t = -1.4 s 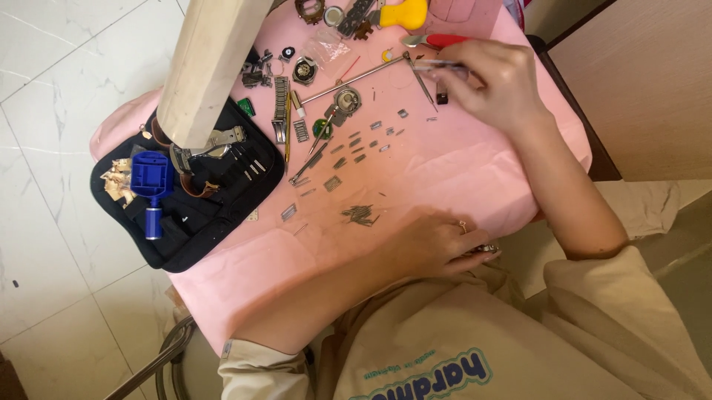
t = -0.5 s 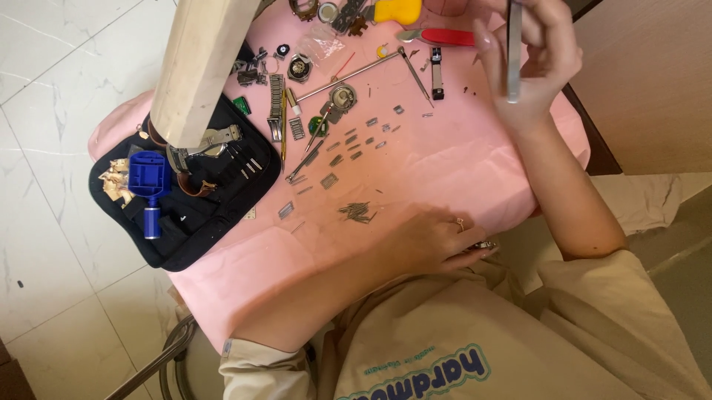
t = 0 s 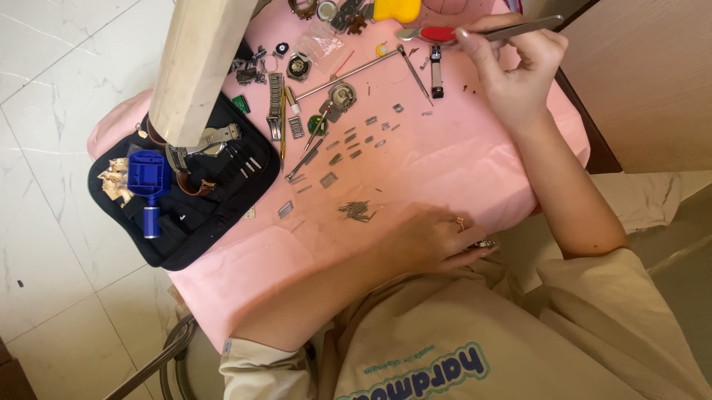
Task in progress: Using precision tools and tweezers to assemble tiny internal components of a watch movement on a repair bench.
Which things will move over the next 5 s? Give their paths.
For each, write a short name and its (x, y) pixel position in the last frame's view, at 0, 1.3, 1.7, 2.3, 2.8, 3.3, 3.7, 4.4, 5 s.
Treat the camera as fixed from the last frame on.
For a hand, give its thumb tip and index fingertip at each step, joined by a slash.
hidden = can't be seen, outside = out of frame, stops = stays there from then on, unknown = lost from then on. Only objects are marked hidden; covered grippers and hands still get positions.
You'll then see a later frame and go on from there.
metal tweezers: (506, 32) (446, 84) (451, 83) (450, 83) (450, 83) (439, 86) (426, 94) stops
right hand: (461, 28)/(468, 35) (416, 99)/(457, 105) (421, 95)/(463, 101) (420, 97)/(476, 101) (422, 96)/(478, 101) (412, 98)/(429, 97) (400, 105)/(414, 98) (401, 107)/(411, 102) (399, 107)/(421, 105)

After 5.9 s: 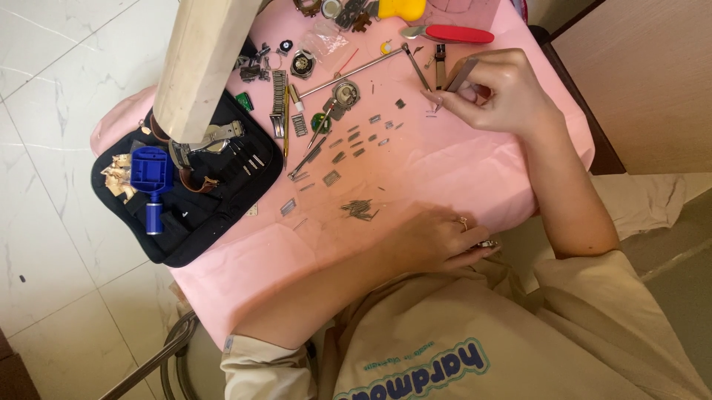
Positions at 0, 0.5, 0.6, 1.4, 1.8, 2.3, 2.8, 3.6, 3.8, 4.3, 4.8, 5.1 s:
metal tweezers: (456, 82) (456, 83) (451, 87) (424, 115) stops
right hand: (428, 91)/(476, 103) (428, 96)/(450, 98) (420, 103)/(433, 105) (405, 131)/(410, 122) stops

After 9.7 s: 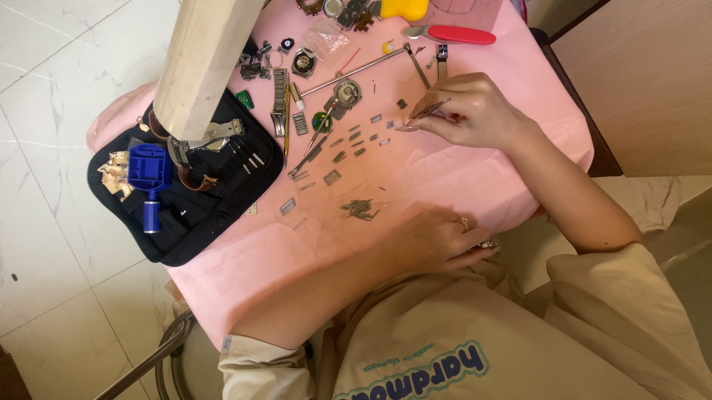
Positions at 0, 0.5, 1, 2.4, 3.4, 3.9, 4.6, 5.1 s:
metal tweezers: (426, 112) (453, 85) (456, 81) (412, 180) (401, 186) (400, 188) (401, 110) (388, 126)
left hand: (491, 247)/(480, 237) (489, 248)/(486, 235) (491, 249)/(485, 233) (479, 278)/(467, 263) (481, 272)/(472, 260) (484, 271)/(474, 260) (484, 264)/(462, 258) (484, 260)/(466, 258)
right hand: (407, 127)/(411, 119) (426, 108)/(438, 103) (428, 101)/(458, 102) (372, 188)/(384, 187) (371, 192)/(378, 191) (372, 194)/(380, 192) (376, 129)/(390, 129) (369, 145)/(376, 139)

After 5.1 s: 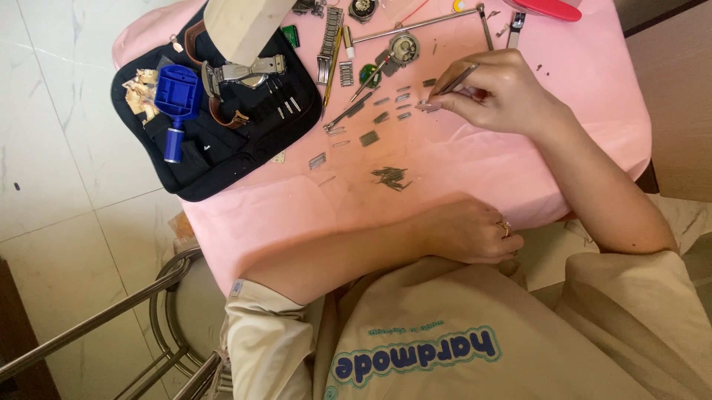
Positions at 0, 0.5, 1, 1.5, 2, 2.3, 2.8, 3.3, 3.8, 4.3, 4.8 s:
metal tweezers: (452, 86) (462, 75) (491, 50) (475, 62) stops
left hand: (514, 246)/(495, 241) (512, 244)/(492, 240) (511, 239)/(491, 241) (508, 237)/(491, 241) (511, 239)/(495, 240) (510, 241)/(493, 240) (509, 239)/(494, 241) (508, 238)/(492, 240) (509, 236)/(492, 241) (517, 246)/(493, 240) (527, 245)/(524, 235)
right hand: (426, 104)/(435, 99) (437, 96)/(446, 90) (461, 65)/(482, 71) (446, 78)/(458, 74) (444, 80)/(455, 78) (445, 81)/(458, 80) (448, 76)/(458, 76) (444, 81)/(457, 78) (444, 77)/(457, 72) (443, 79)/(459, 75) (444, 78)/(479, 87)

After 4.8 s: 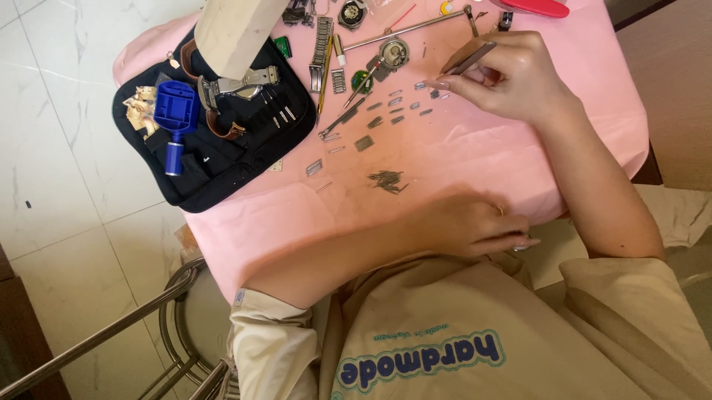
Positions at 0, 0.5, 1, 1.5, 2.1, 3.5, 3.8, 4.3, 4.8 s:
metal tweezers: (465, 64) (470, 62) (471, 63) (470, 64) (471, 64) (471, 60) (472, 61) (475, 61) (546, 85)
small round silver watch case with white dial: (520, 247) (517, 207) (514, 213) (515, 195) (522, 187) (517, 188) (514, 175) (515, 180) (509, 184)
left hand: (523, 243)/(520, 233) (528, 191)/(487, 215) (527, 194)/(488, 217) (518, 176)/(522, 191) (518, 180)/(540, 174) (515, 195)/(535, 180) (513, 182)/(534, 152) (523, 203)/(531, 173) (521, 206)/(530, 175)
right hand: (433, 80)/(468, 87) (434, 82)/(449, 75) (433, 82)/(449, 77) (433, 83)/(448, 77) (434, 82)/(453, 77) (434, 79)/(448, 70) (435, 80)/(448, 71) (435, 76)/(454, 69) (537, 91)/(546, 106)

